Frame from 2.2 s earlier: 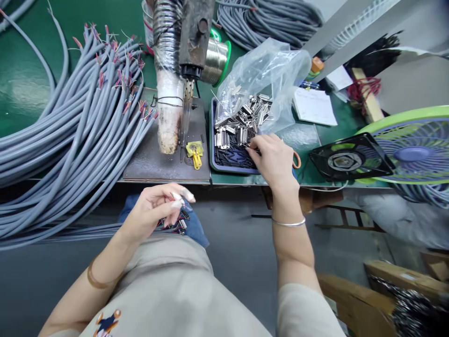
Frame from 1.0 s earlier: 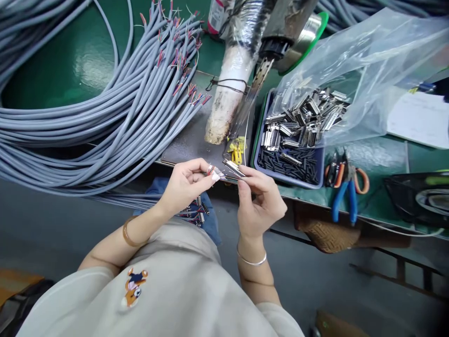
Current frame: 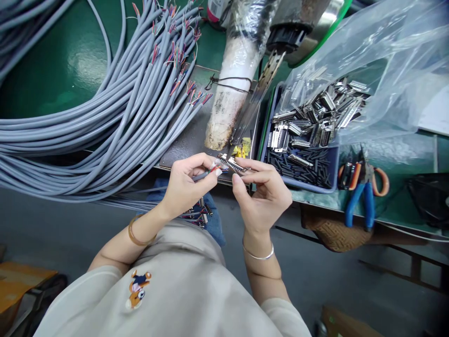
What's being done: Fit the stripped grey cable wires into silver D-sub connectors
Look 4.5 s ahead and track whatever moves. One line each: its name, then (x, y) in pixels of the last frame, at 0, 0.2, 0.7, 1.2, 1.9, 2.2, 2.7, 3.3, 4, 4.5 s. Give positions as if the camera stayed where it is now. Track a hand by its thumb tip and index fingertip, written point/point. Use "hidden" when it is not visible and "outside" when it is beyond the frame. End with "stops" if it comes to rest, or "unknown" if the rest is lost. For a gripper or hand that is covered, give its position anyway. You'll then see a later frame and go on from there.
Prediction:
silver D-sub connector: (235, 166) (235, 165) (233, 166) (229, 166) (230, 165) (231, 167) (227, 168) (225, 163) stops
left hand: (222, 173)/(215, 179) (222, 171)/(215, 177) (225, 174)/(215, 177) (221, 173)/(214, 175) (223, 167)/(216, 173) (223, 175)/(212, 174) (222, 174)/(213, 175) (221, 164)/(213, 168) (220, 165)/(215, 171) (218, 169)/(215, 175)
right hand: (231, 176)/(236, 182) (231, 174)/(236, 180) (232, 177)/(235, 185) (230, 177)/(233, 184) (225, 172)/(229, 178) (247, 180)/(247, 176) (230, 182)/(233, 185) (229, 177)/(233, 183) stops

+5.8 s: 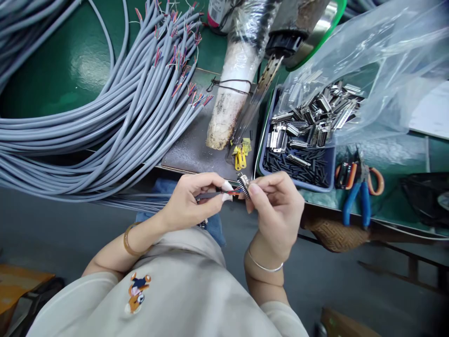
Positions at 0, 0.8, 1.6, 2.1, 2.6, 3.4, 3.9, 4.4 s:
silver D-sub connector: (243, 184) (228, 182) (228, 185) (232, 184) (229, 183) (227, 185) (224, 181) (227, 180)
grey cable with stripped coloured wires: (208, 195) (201, 192) (199, 193) stops
left hand: (230, 200)/(229, 193) (223, 193)/(222, 191) (214, 197)/(215, 198) (219, 195)/(224, 199) (217, 194)/(221, 196) (222, 197)/(221, 196) (227, 197)/(220, 194) (228, 192)/(217, 190)
right hand: (246, 183)/(250, 192) (228, 201)/(220, 188) (230, 200)/(233, 205) (221, 204)/(220, 204) (221, 201)/(218, 199) (223, 196)/(226, 184) (226, 192)/(223, 194) (256, 195)/(260, 189)

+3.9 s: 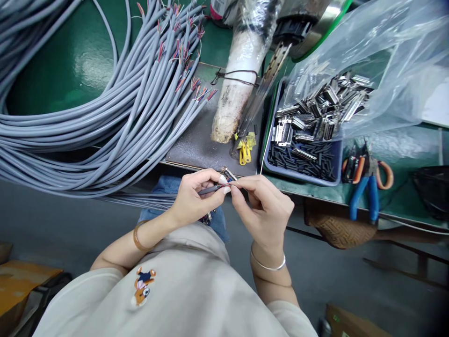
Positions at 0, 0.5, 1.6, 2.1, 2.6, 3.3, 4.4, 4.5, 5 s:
silver D-sub connector: (229, 175) (232, 174) (230, 159) (231, 155) (234, 150) (232, 156) (234, 149) (234, 150) (232, 155)
grey cable with stripped coloured wires: (208, 189) (206, 190) (207, 167) (207, 166) (208, 161) (206, 166) (208, 162) (208, 162) (207, 166)
left hand: (233, 191)/(225, 188) (234, 185)/(223, 184) (237, 168)/(218, 168) (231, 159)/(221, 161) (232, 157)/(218, 159) (225, 167)/(217, 165) (234, 158)/(219, 159) (231, 159)/(218, 160) (231, 163)/(220, 164)
right hand: (231, 186)/(228, 188) (262, 188)/(267, 182) (236, 174)/(239, 175) (235, 169)/(238, 174) (235, 162)/(238, 167) (262, 174)/(265, 167) (237, 166)/(239, 170) (237, 169)/(239, 174) (236, 170)/(240, 173)

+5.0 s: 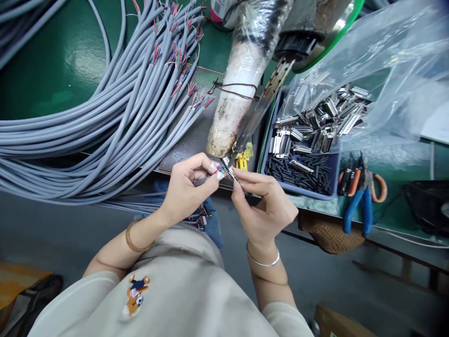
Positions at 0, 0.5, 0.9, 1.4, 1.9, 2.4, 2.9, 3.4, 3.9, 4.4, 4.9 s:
silver D-sub connector: (227, 168) (230, 166) (229, 165) (229, 170) (237, 205) (235, 209) (226, 190) (226, 170) (228, 165) stops
grey cable with stripped coloured wires: (201, 180) (203, 177) (204, 178) (204, 179) (206, 205) (198, 216) (196, 199) (200, 184) (200, 178) stops
left hand: (226, 177)/(214, 178) (231, 175)/(213, 177) (222, 175)/(213, 180) (225, 179)/(216, 180) (236, 214)/(215, 204) (226, 225)/(222, 226) (223, 203)/(209, 199) (226, 184)/(215, 183) (227, 173)/(217, 176) (220, 179)/(220, 185) (217, 173)/(220, 183)
right hand: (231, 183)/(235, 189) (231, 178)/(235, 185) (229, 179)/(233, 187) (236, 180)/(238, 185) (236, 214)/(239, 220) (236, 198)/(241, 206) (270, 201)/(283, 197) (230, 189)/(231, 196) (230, 181)/(231, 187) (230, 182)/(233, 187) (229, 177)/(231, 181)

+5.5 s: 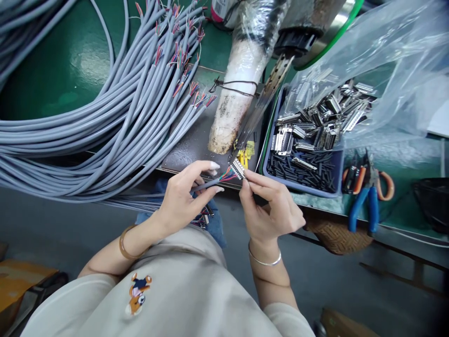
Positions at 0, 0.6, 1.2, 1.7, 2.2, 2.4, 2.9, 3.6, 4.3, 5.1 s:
silver D-sub connector: (238, 168) (224, 185) (264, 256) (224, 182) (233, 185) (231, 182) (232, 192) (224, 177) (227, 162) (231, 161)
grey cable with stripped coloured wires: (207, 183) (197, 203) (233, 244) (200, 196) (205, 202) (207, 204) (210, 211) (198, 189) (203, 175) (203, 172)
small black heat-shrink sleeve: hidden hidden (293, 164) (242, 200) (231, 200) (229, 204) hidden hidden hidden hidden
left hand: (219, 186)/(220, 174) (217, 204)/(213, 203) (246, 254)/(237, 256) (223, 197)/(215, 204) (224, 202)/(220, 205) (222, 205)/(224, 190) (225, 215)/(226, 222) (218, 189)/(211, 193) (220, 176)/(212, 178) (226, 171)/(214, 176)
right hand: (240, 182)/(242, 189) (215, 211)/(218, 217) (282, 161)/(288, 167) (251, 202)/(247, 200) (231, 198)/(233, 209) (238, 201)/(237, 196) (243, 194)/(243, 179) (271, 195)/(281, 184) (274, 191)/(296, 180) (236, 176)/(238, 179)

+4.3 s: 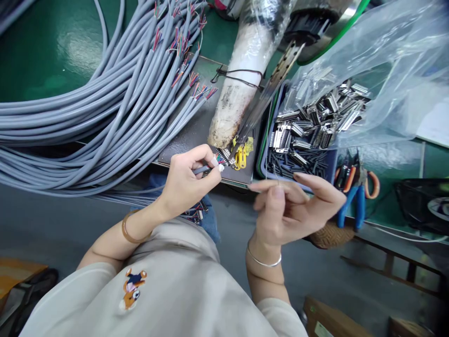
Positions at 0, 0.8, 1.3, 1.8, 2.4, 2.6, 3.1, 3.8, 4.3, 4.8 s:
silver D-sub connector: (227, 156) (231, 155) (230, 154) (227, 159) (223, 168) (223, 170) (225, 156) stops
left hand: (218, 171)/(210, 173) (225, 166)/(212, 170) (222, 165)/(214, 171) (223, 169)/(211, 173) (225, 177)/(213, 173) (225, 177)/(213, 174) (218, 168)/(217, 170) (226, 164)/(216, 166) (222, 167)/(216, 169) (222, 168)/(217, 172)
right hand: (273, 187)/(297, 176) (235, 172)/(237, 174) (233, 168)/(233, 168) (230, 172)/(233, 177) (231, 174)/(234, 179) (230, 174)/(232, 179) (228, 168)/(230, 174) (228, 166)/(232, 169) (225, 167)/(229, 170) (225, 169)/(229, 170)

